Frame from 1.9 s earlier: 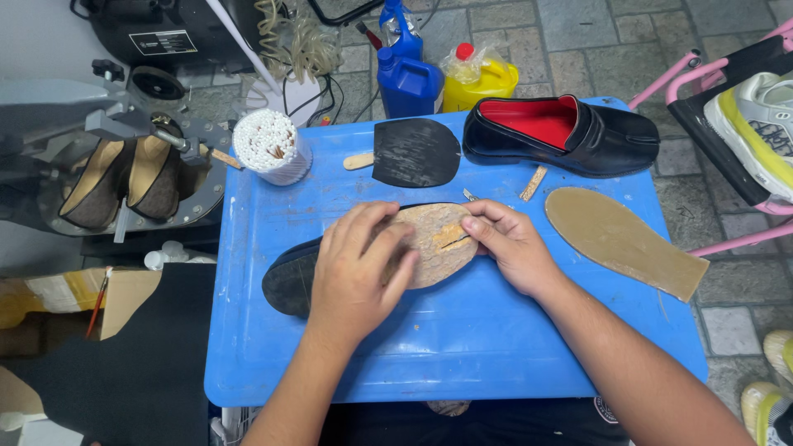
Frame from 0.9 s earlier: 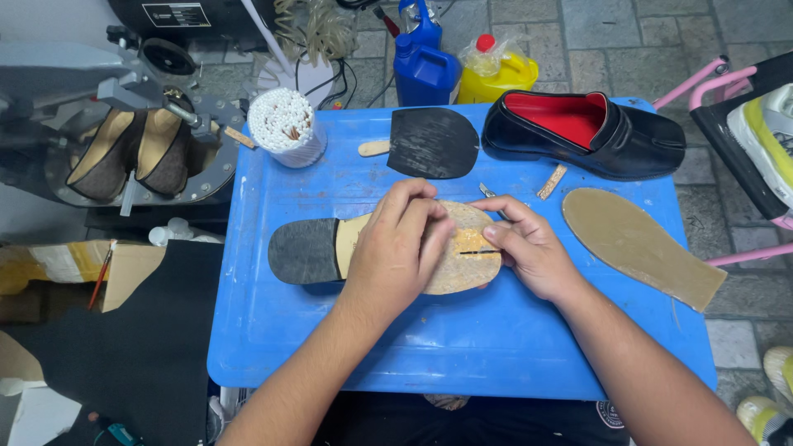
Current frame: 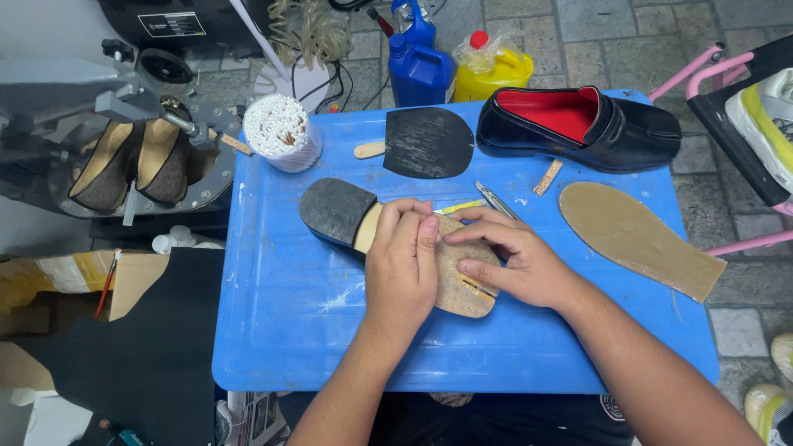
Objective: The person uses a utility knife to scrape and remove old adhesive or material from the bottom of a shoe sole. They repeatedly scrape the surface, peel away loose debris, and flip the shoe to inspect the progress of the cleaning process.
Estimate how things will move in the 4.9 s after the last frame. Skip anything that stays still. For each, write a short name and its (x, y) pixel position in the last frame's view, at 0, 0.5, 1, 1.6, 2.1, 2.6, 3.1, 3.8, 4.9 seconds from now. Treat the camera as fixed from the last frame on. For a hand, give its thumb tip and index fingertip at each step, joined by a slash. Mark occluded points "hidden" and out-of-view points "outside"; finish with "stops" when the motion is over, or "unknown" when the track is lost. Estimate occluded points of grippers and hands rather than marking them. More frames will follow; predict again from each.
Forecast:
black loafer with worn tan sole: (399, 245) (399, 241) (416, 263) (419, 264) (401, 254) (392, 263) (385, 267) (386, 262) (377, 273)
left hand: (431, 218)/(434, 222) (456, 237)/(442, 217) (489, 305)/(456, 232) (485, 304)/(479, 293) (457, 288)/(458, 281) (451, 302)/(450, 271) (442, 289)/(442, 279) (419, 267)/(417, 220) (435, 273)/(440, 249)
right hand: (467, 270)/(452, 243) (467, 255)/(471, 249) (487, 213)/(483, 218) (478, 223)/(458, 227) (480, 226)/(444, 227) (474, 264)/(437, 231) (466, 279)/(443, 235) (474, 236)/(456, 208) (466, 275)/(451, 215)

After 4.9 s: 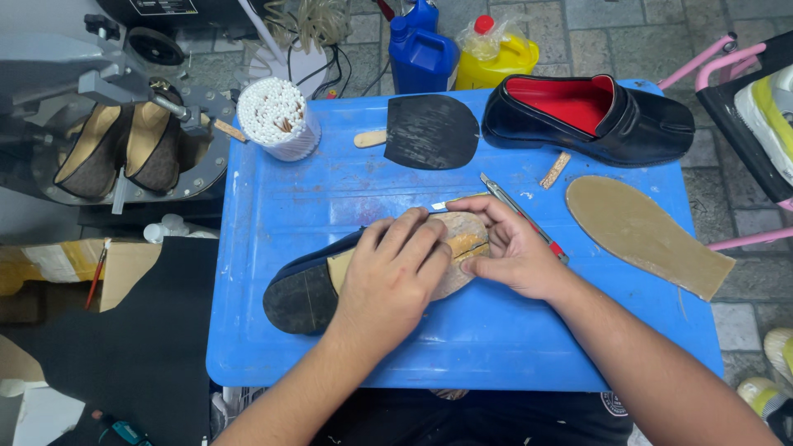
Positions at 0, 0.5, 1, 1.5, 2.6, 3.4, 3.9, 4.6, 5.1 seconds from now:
black loafer with worn tan sole: (377, 269) (379, 273) (375, 264) (377, 253) (379, 247) (379, 246) (372, 257) stops
left hand: (437, 270)/(443, 244) (445, 265)/(451, 250) (452, 271)/(444, 259) (443, 218)/(434, 210) (431, 203)/(425, 195) (426, 198)/(426, 195) (436, 262)/(427, 237) (434, 248)/(430, 220) (445, 256)/(432, 239)
right hand: (468, 270)/(453, 208) (465, 241)/(449, 211) (464, 237)/(450, 208) (465, 253)/(458, 233) (447, 253)/(432, 232) (445, 233)/(440, 228) (454, 226)/(438, 201) (452, 225)/(429, 208) (453, 224)/(432, 208)

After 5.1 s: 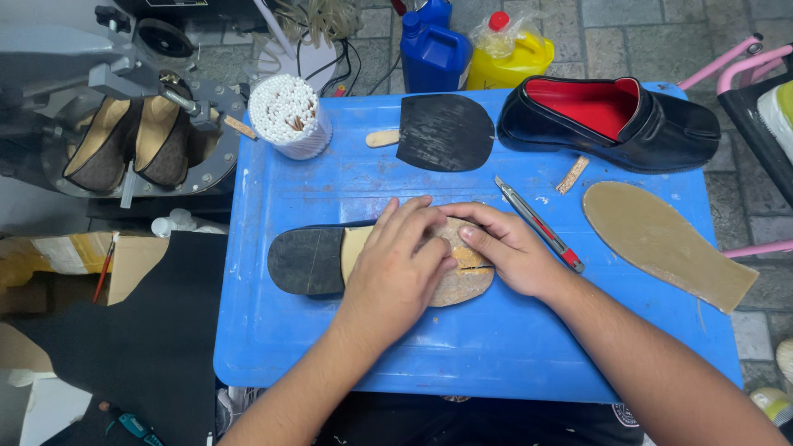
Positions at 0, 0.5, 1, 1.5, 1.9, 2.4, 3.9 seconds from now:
left hand: (454, 265)/(441, 247) (442, 247)/(435, 233) (391, 227)/(393, 229) (447, 252)/(432, 239) (426, 274)/(442, 254) (445, 262)/(437, 259) (487, 257)/(476, 246)
right hand: (461, 230)/(439, 213) (460, 229)/(435, 211) (458, 233)/(434, 215) (458, 234)/(435, 212) (458, 231)/(438, 209) (478, 239)/(449, 212) (489, 242)/(476, 216)

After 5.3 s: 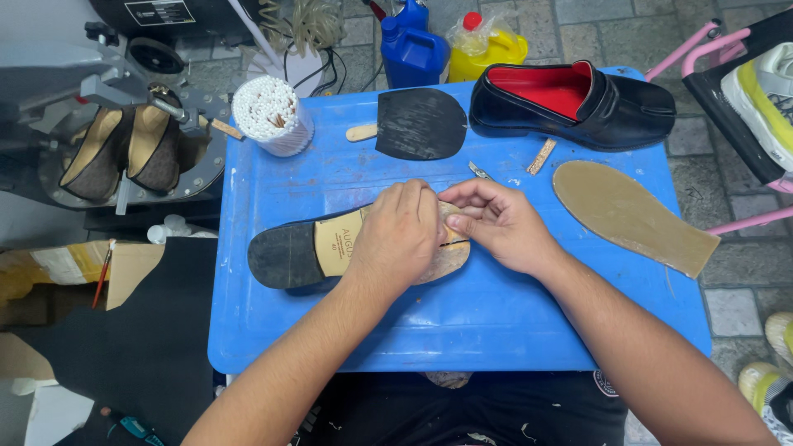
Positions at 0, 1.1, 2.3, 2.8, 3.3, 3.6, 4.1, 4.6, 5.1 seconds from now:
black loafer with worn tan sole: (361, 247) (359, 247) (366, 243) (369, 240) (367, 239) (366, 246) (384, 228) (417, 219) (408, 212)
left hand: (440, 229)/(427, 206) (454, 222)/(453, 211) (419, 170)/(410, 171) (426, 169)/(415, 172) (425, 166)/(414, 166) (377, 184)/(360, 172) (359, 183)/(306, 147) (453, 194)/(461, 126) (364, 291)/(359, 271)
right hand: (454, 221)/(443, 199) (459, 223)/(454, 186) (438, 222)/(427, 199) (442, 208)/(444, 194) (458, 210)/(452, 186) (437, 229)/(438, 198) (453, 255)/(439, 215) (428, 246)/(434, 237) (420, 244)/(434, 233)

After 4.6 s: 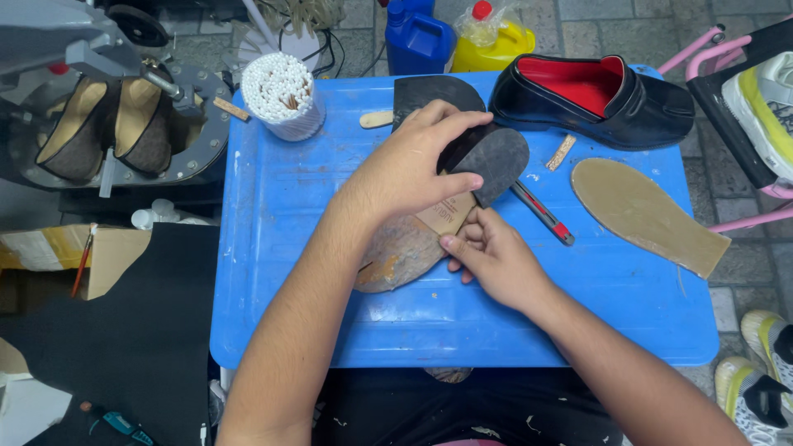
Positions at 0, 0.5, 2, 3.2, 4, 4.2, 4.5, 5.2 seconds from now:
black loafer with worn tan sole: (436, 211) (431, 202) (413, 183) (469, 204) (468, 203) (469, 201) (472, 205) (470, 208)
left hand: (479, 186)/(492, 116) (383, 283)/(380, 262) (368, 255)/(366, 246) (391, 249)/(390, 246) (386, 247)/(383, 245) (385, 246)/(382, 242) (373, 239)/(382, 225) (398, 258)/(395, 242)
right hand: (444, 239)/(449, 229) (440, 236)/(454, 226) (377, 173)/(375, 162) (405, 208)/(399, 203) (398, 265)/(396, 239) (394, 260)/(393, 238) (398, 256)/(392, 241) (397, 247)/(403, 241)

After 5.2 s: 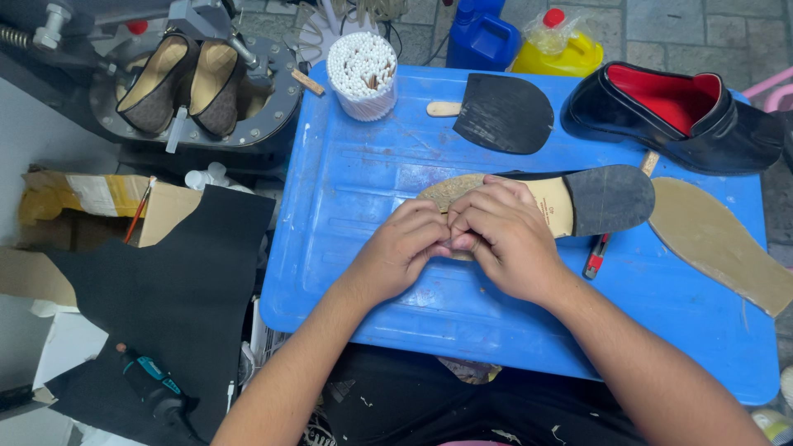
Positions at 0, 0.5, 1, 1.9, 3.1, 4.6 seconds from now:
black loafer with worn tan sole: (533, 212) (530, 209) (531, 208) (529, 220) (527, 249) (540, 230)
left hand: (450, 255)/(448, 238) (443, 247)/(434, 241) (438, 252)/(438, 236) (477, 245)/(467, 230) (478, 247)/(471, 245) (451, 205)/(443, 193)
right hand: (452, 243)/(459, 237) (454, 238)/(460, 235) (458, 227)/(459, 228) (516, 202)/(518, 207) (509, 229)/(502, 218) (492, 244)/(495, 243)

